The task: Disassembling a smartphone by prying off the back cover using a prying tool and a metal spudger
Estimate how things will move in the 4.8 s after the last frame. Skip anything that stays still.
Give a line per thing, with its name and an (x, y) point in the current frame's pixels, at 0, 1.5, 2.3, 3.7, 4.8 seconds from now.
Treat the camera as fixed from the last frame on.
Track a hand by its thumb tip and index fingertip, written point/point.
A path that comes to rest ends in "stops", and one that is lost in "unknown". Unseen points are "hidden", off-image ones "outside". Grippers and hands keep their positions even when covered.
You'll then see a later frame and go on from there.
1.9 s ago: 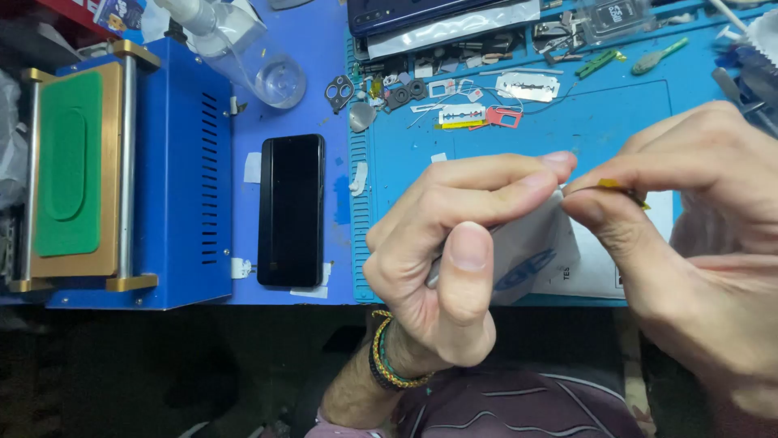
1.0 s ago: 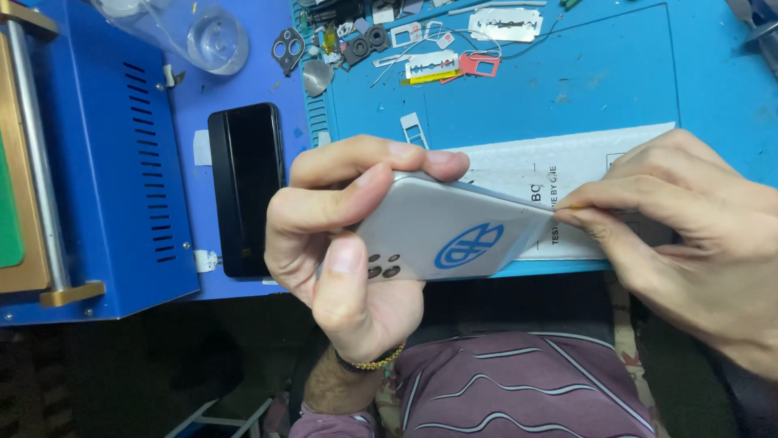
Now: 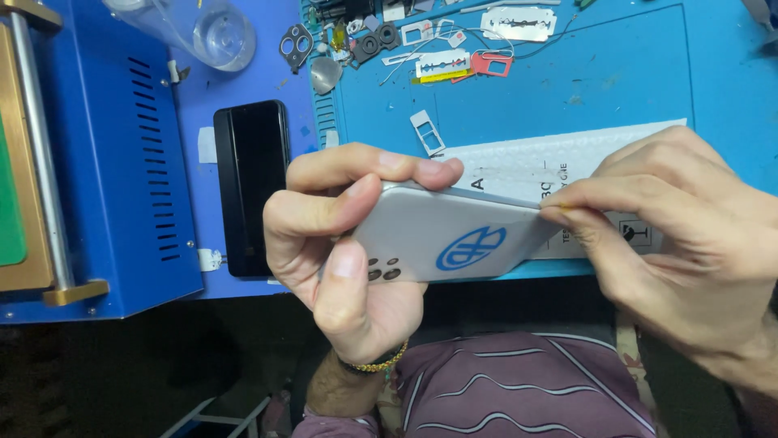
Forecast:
white smartphone with blue logo: (447, 235) (452, 237) (436, 230) (426, 218) (417, 222)
razor blade with yellow tape: (562, 208) (590, 217) (581, 211) (580, 205) (542, 199)
left hand: (345, 245)/(370, 206) (342, 248)/(360, 213) (326, 227)/(346, 195) (312, 214)/(329, 182) (319, 224)/(336, 193)
right hand: (555, 192)/(553, 198) (581, 208)/(582, 203) (582, 198)/(579, 201) (582, 199)/(574, 196) (539, 189)/(533, 186)

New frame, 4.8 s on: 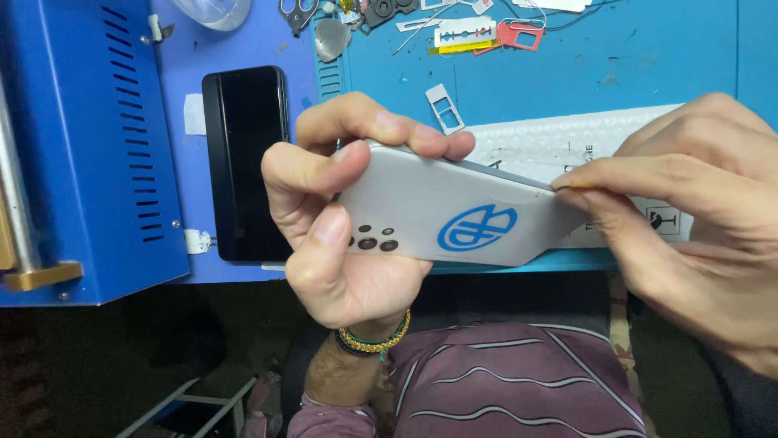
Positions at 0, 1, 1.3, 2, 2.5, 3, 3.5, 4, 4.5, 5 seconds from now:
white smartphone with blue logo: (450, 209) (520, 271) (527, 272) (485, 259) (450, 222) (461, 246) (484, 277) (477, 277) (485, 292) (495, 316)
razor blade with yellow tape: (574, 189) hidden hidden (596, 190) (692, 144) (624, 159) (622, 204) (593, 209) (605, 220) (616, 222)
left hand: (335, 208)/(358, 173) (464, 264)/(550, 202) (484, 261)/(573, 207) (398, 260)/(456, 222) (318, 208)/(345, 181) (307, 274)/(363, 203) (338, 302)/(432, 222) (349, 290)/(441, 217) (390, 271)/(492, 230) (436, 291)/(515, 262)

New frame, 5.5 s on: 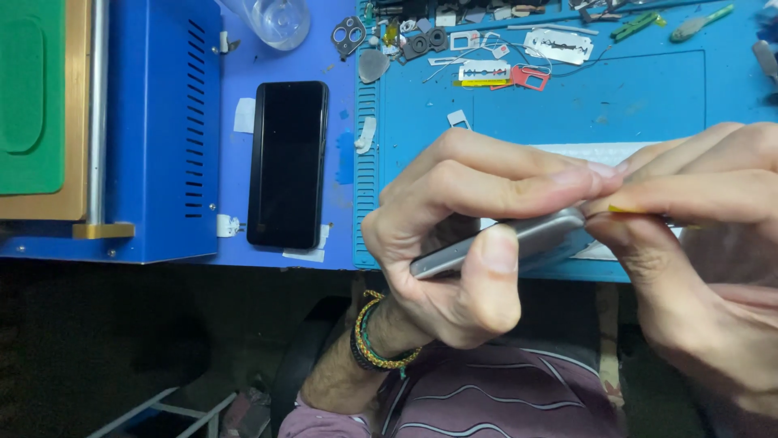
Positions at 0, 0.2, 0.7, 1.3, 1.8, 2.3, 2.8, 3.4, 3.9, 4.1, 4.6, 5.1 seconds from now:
white smartphone with blue logo: (525, 241) (524, 238) (516, 241) (494, 230) (495, 228) (486, 217) (488, 218) (504, 221) (495, 220) (492, 209) (479, 207) (482, 199)
razor blade with yellow tape: (617, 211) (615, 209) (611, 209) (594, 225) (581, 217) (580, 203) (587, 211) (582, 189) (570, 198) (744, 170) (655, 209) (608, 210)
left hand: (510, 216)/(572, 194) (514, 216)/(569, 194) (505, 224)/(560, 199) (427, 200)/(473, 174) (440, 198)/(488, 176) (424, 185)/(475, 161) (431, 189)/(477, 163) (476, 191)/(524, 171) (435, 194)/(476, 168) (409, 177)/(452, 155) (363, 188)/(419, 151) (364, 182)/(416, 140)
right hand: (598, 208)/(602, 205) (603, 205)/(602, 201) (586, 210)/(587, 199) (595, 214)/(588, 209) (576, 208)/(579, 200) (579, 200)/(577, 195) (583, 202)/(584, 204) (569, 177)/(574, 175) (573, 190)/(565, 182) (771, 188)/(740, 187) (641, 209)/(635, 197) (596, 202)/(596, 196)

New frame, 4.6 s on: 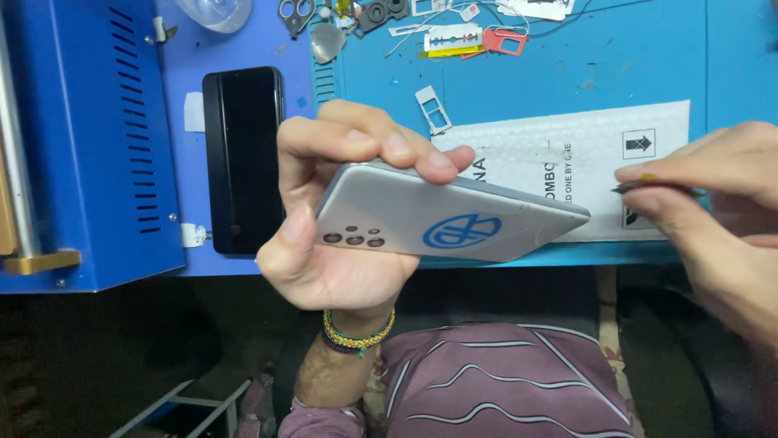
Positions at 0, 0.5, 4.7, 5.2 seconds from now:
white smartphone with blue logo: (440, 215) (444, 205) (411, 224) (427, 215)
razor blade with yellow tape: (650, 184) (596, 194) hidden (560, 179)
left hand: (303, 205)/(362, 156) (304, 196)/(359, 143) (343, 193)/(369, 157) (337, 181)/(368, 145)
right hand: (635, 184)/(628, 171) (583, 184)/(583, 178) unknown

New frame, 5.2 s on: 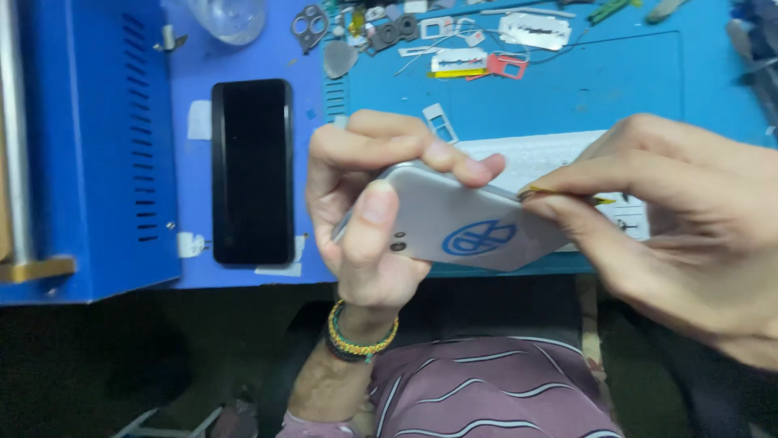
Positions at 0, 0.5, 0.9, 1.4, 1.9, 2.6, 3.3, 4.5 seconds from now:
white smartphone with blue logo: (462, 221) (487, 224) (497, 215) (491, 214) (484, 219) (460, 218) (439, 227) (517, 246)
razor blade with yellow tape: (559, 195) (602, 155) stops
dark flat prying tool: hidden hidden hidden hidden hidden (577, 197) (592, 187) (655, 219)
left hand: (379, 188)/(406, 156) (373, 213)/(401, 167) (375, 216)/(417, 155) (372, 218)/(419, 152) (370, 220)/(419, 151) (346, 210)/(416, 155) (352, 230)/(405, 162) (491, 224)/(554, 166)
right hand: (537, 185)/(533, 184) (572, 175)/(606, 116) outside outside (746, 77)/outside (580, 190)/(573, 186) (559, 189)/(561, 176) (594, 229)/(591, 213)

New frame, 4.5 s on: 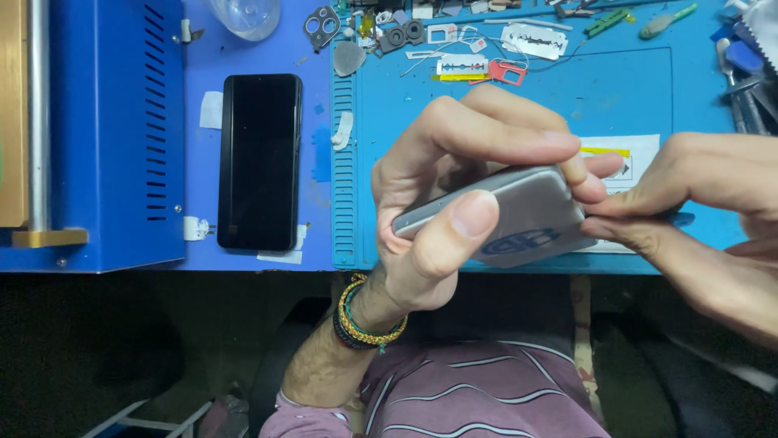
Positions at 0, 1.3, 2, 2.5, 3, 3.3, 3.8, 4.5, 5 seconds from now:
white smartphone with blue logo: (511, 219) (523, 189) (501, 219) (496, 221) (497, 232) (498, 235) (498, 236) (502, 371) (507, 404)
dark flat prying tool: (644, 218) (618, 201) (581, 218) (581, 217) (581, 198) (583, 202) (585, 162) (572, 282) (585, 373)
left hand: (488, 197)/(547, 148) (548, 73)/(512, 89) (528, 119)/(499, 124) (525, 116)/(487, 124) (530, 133)/(495, 139) (529, 132)/(499, 142) (534, 134)/(500, 149) (497, 247)/(508, 267) (498, 288)/(501, 308)
right hand: (587, 226)/(584, 211) (595, 200)/(590, 218) (559, 229)/(572, 255) (556, 224)/(558, 249) (557, 203)/(555, 217) (561, 208)/(559, 219) (555, 165)/(557, 188) (555, 291)/(541, 302) (575, 382)/(568, 399)

